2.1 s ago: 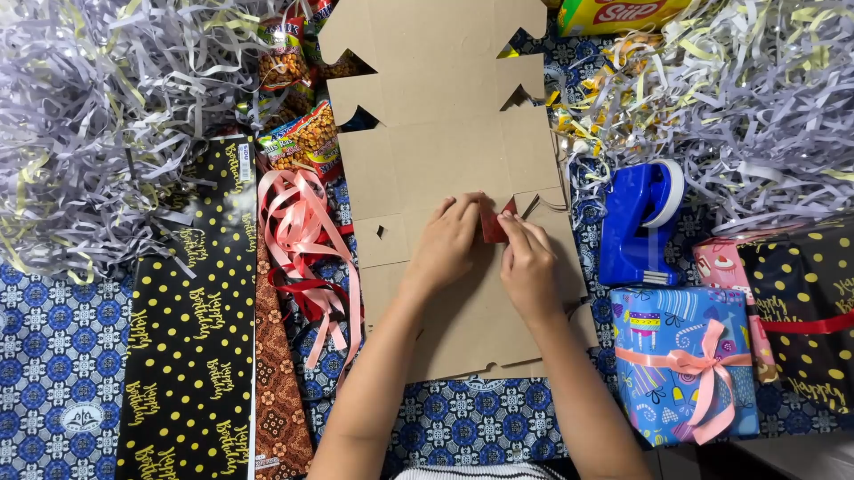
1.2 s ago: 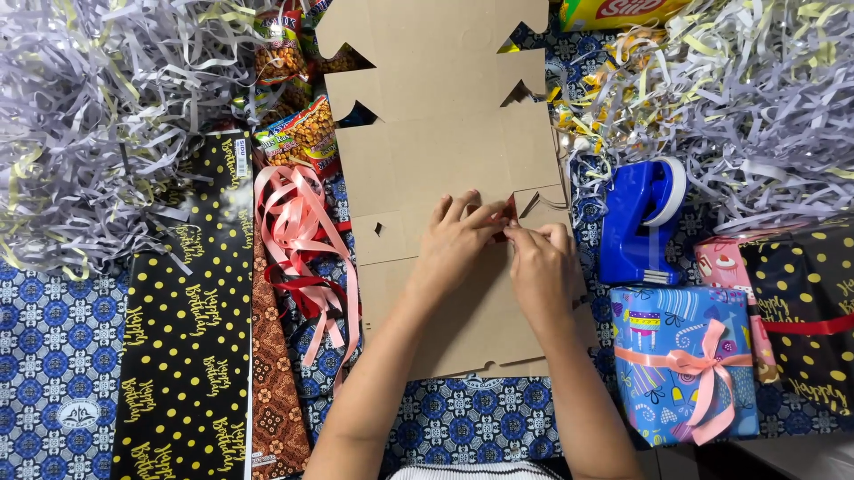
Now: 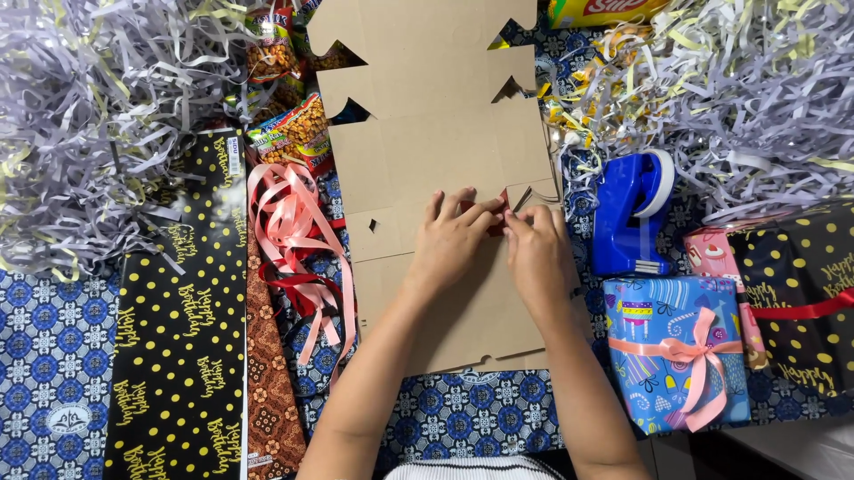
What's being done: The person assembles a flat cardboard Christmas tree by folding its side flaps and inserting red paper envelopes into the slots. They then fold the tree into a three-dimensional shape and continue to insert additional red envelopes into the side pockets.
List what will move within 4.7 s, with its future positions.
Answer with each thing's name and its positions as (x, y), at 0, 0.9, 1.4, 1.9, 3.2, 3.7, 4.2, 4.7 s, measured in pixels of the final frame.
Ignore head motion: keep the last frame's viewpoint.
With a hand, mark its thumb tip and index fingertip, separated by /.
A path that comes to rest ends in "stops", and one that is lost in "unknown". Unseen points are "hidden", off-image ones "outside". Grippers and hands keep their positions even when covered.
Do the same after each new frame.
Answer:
left hand: (486, 235)/(491, 220) (381, 238)/(342, 216) (377, 211)/(379, 186) (429, 214)/(394, 202) (419, 238)/(406, 224) (415, 241)/(407, 228) (423, 248)/(449, 221) (449, 241)/(486, 222)
right hand: (507, 232)/(506, 217) (485, 223)/(508, 215) (484, 219)/(509, 213) (485, 220)/(508, 213) (442, 240)/(440, 228) (441, 243)/(439, 230) (457, 241)/(453, 238) (488, 226)/(490, 213)

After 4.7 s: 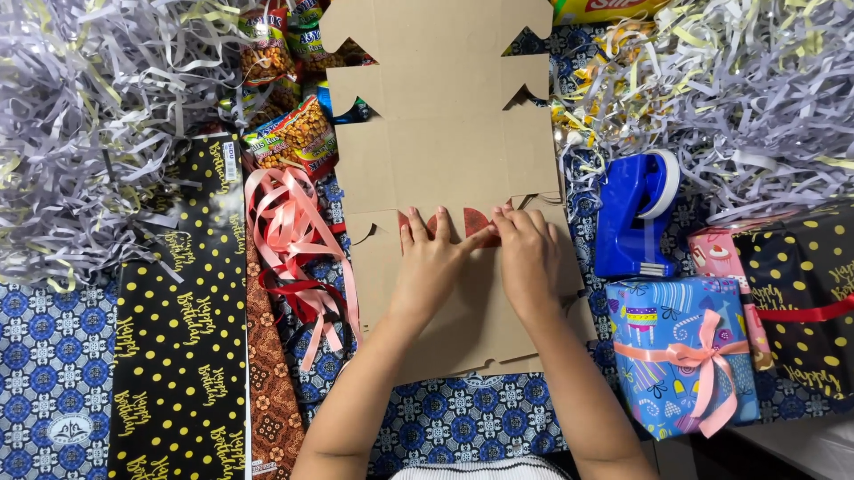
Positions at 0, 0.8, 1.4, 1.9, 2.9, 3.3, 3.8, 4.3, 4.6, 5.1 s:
brown and red cardboard box template: (446, 121) (444, 121) (433, 132) (432, 134) stops
left hand: (451, 247)/(489, 228) (467, 247)/(483, 223) (502, 252)/(504, 207) (500, 250)/(505, 207) (496, 252)/(491, 208) (484, 246)/(473, 230) (488, 236)/(491, 197) (485, 237)/(490, 199) (485, 236)/(504, 202) (487, 238)/(505, 203)
right hand: (491, 230)/(493, 217) (502, 229)/(501, 218) (501, 228)/(503, 217) (518, 187)/(553, 158) (491, 203)/(495, 153) (461, 212)/(474, 168) (495, 175)/(491, 141) (486, 172)/(481, 143) (493, 154)/(485, 131) (498, 153)/(488, 138)

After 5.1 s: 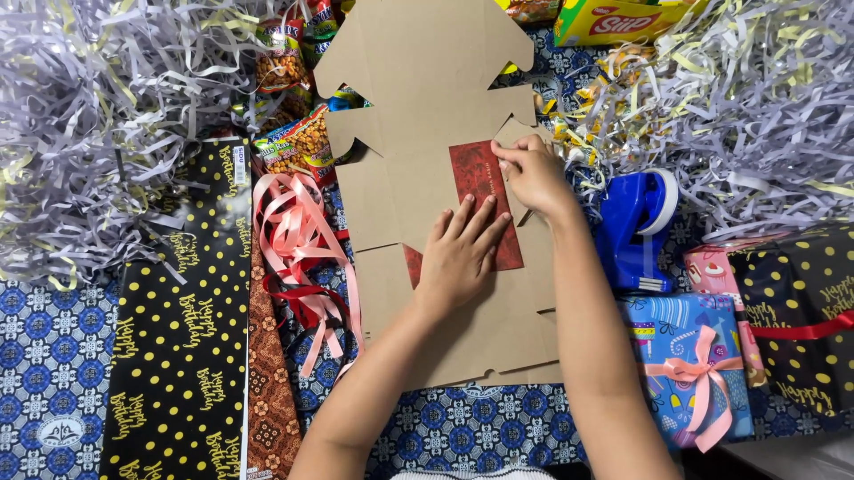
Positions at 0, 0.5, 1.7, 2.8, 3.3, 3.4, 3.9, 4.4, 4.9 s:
left hand: (492, 249)/(510, 216) (492, 248)/(506, 214) (368, 204)/(333, 182) (402, 188)/(392, 161) (423, 202)/(410, 175) (423, 204)/(409, 177) (423, 196)/(408, 178) (420, 193)/(412, 160) (436, 192)/(422, 158)
right hand: (503, 166)/(494, 152) (511, 187)/(497, 168) (494, 207)/(502, 187) (470, 231)/(450, 201) (466, 220)/(447, 194) (465, 218)/(452, 190) (461, 215)/(445, 195) (479, 182)/(462, 165) (483, 183)/(463, 163)

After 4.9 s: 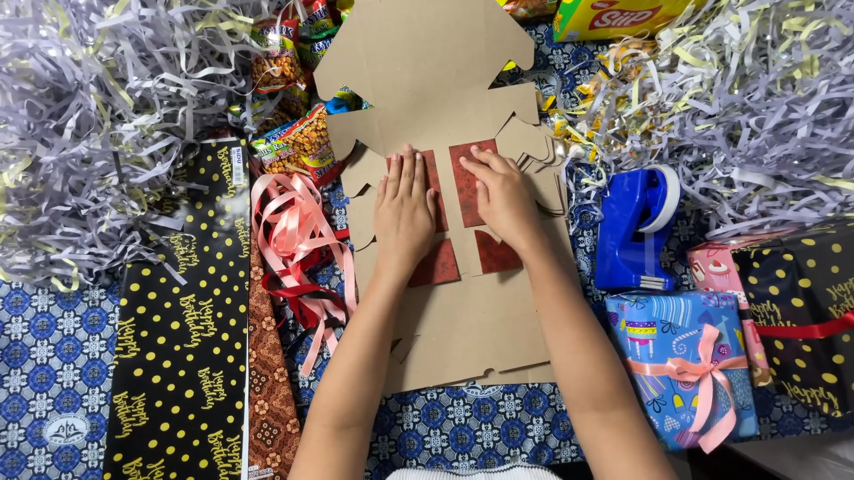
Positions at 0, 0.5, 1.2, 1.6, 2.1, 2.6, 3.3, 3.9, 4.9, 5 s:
brown and red cardboard box template: (436, 147) (437, 147) (441, 148) (441, 147) (444, 138) (445, 136) stops
left hand: (434, 191)/(419, 156) (439, 194)/(429, 154) (448, 206)/(411, 148) (377, 219)/(357, 152) (369, 209)/(339, 153) (502, 256)/(508, 214) (480, 255)/(489, 232) (449, 241)/(459, 239) (448, 214)/(448, 205) (443, 213)/(444, 200)
right hand: (481, 181)/(460, 161) (466, 197)/(460, 164) (475, 218)/(504, 145) (546, 201)/(521, 152) (475, 297)/(469, 233) (537, 240)/(511, 198) (510, 256)/(496, 229) (525, 234)/(506, 227) (488, 209)/(478, 182) (486, 198)/(483, 195)

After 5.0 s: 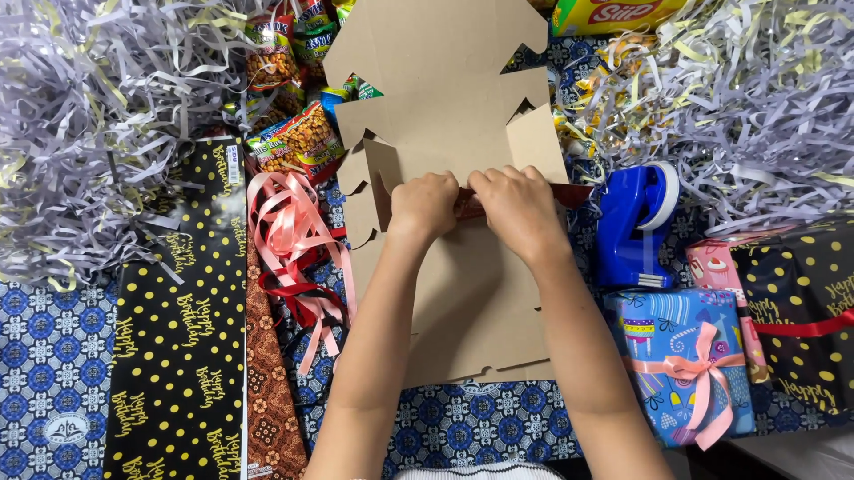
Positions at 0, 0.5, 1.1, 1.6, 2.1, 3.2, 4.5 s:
left hand: (440, 212)/(441, 198) (469, 241)/(470, 207) (463, 241)/(469, 211) (426, 218)/(410, 207) (393, 212)/(396, 193) (463, 230)/(468, 218) (374, 203)/(338, 189)
right hand: (484, 197)/(481, 194) (469, 192)/(468, 168) (474, 216)/(470, 207) (481, 217)/(472, 210) (478, 217)/(471, 210) (502, 229)/(484, 216) (521, 214)/(525, 226)

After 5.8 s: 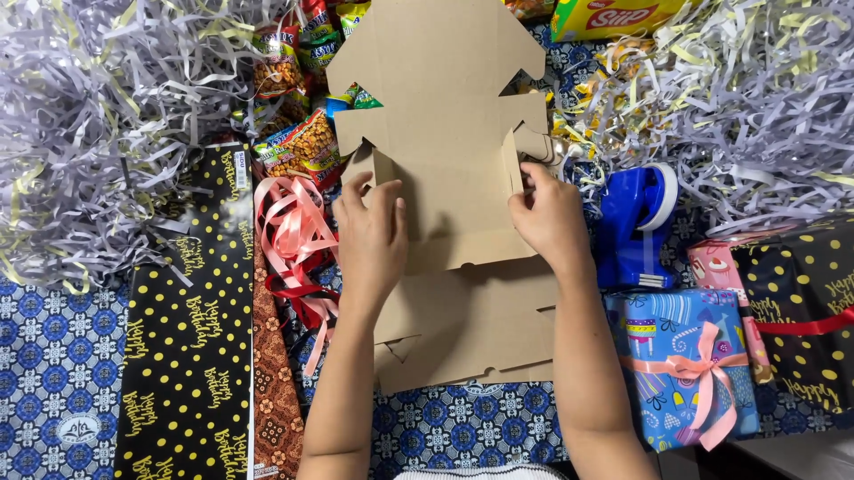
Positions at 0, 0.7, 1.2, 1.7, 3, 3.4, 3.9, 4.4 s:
left hand: (397, 206)/(396, 188) (519, 213)/(521, 176) (505, 216)/(510, 172) (499, 189)/(494, 180) (489, 197)/(482, 177) (499, 192)/(486, 175) (516, 205)/(513, 166) (510, 195)/(529, 172)
right hand: (521, 192)/(521, 168) (554, 195)/(563, 166) (529, 204)/(532, 180) (533, 187)/(527, 164) (542, 191)/(529, 172) (536, 199)/(518, 173) (531, 210)/(518, 177) (544, 196)/(536, 171)

